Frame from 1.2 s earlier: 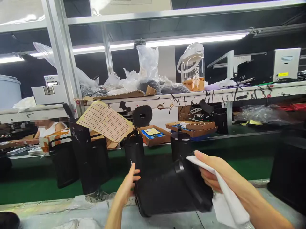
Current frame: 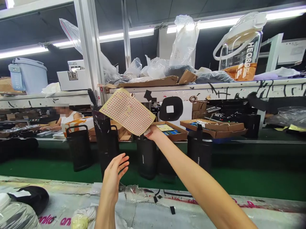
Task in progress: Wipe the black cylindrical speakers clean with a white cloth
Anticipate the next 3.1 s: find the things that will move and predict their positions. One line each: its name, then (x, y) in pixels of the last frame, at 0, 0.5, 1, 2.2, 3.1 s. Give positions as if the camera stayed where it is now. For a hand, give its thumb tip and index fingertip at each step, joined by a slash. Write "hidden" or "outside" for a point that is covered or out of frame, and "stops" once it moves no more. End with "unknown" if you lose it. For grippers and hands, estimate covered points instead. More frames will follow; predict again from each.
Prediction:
black cylindrical speaker with handle: (147, 155) (175, 167) (200, 172) (202, 204) hidden
white cloth: hidden (248, 167) (266, 172) (272, 223) (190, 179)
left hand: (120, 157)/(124, 154) (130, 155)/(142, 157) (144, 151)/(147, 146) (166, 162)/(168, 169) unknown
right hand: (142, 116)/(142, 118) (229, 136)/(230, 146) (268, 144)/(250, 151) (274, 199)/(274, 212) (176, 195)/(169, 172)

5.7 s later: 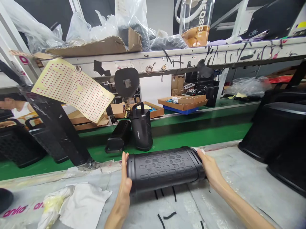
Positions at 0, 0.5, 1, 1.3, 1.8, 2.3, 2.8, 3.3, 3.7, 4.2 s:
black cylindrical speaker with handle: (164, 169) (164, 170) (170, 171) (164, 171) (164, 173) (167, 174) (166, 180) (165, 181) (167, 182) (172, 172)
white cloth: (201, 151) (167, 156) (145, 160) (162, 169) (203, 165) (207, 164) (179, 163) (193, 163) (231, 190) (217, 160)
left hand: (126, 173)/(122, 154) (125, 163)/(130, 155) (129, 165)/(133, 158) (127, 162)/(130, 155) (124, 165)/(127, 155) (129, 165)/(133, 158) (127, 166)/(133, 159) (127, 166)/(132, 158) (128, 166)/(133, 158) (127, 177)/(131, 159)
right hand: (196, 148)/(189, 154) (160, 168)/(154, 156) (140, 182)/(135, 165) (167, 189)/(155, 175) (200, 148)/(197, 154) (209, 152)/(207, 160) (169, 175)/(162, 160) (194, 182)/(183, 164) (225, 165)/(227, 176) (210, 156)/(205, 166)

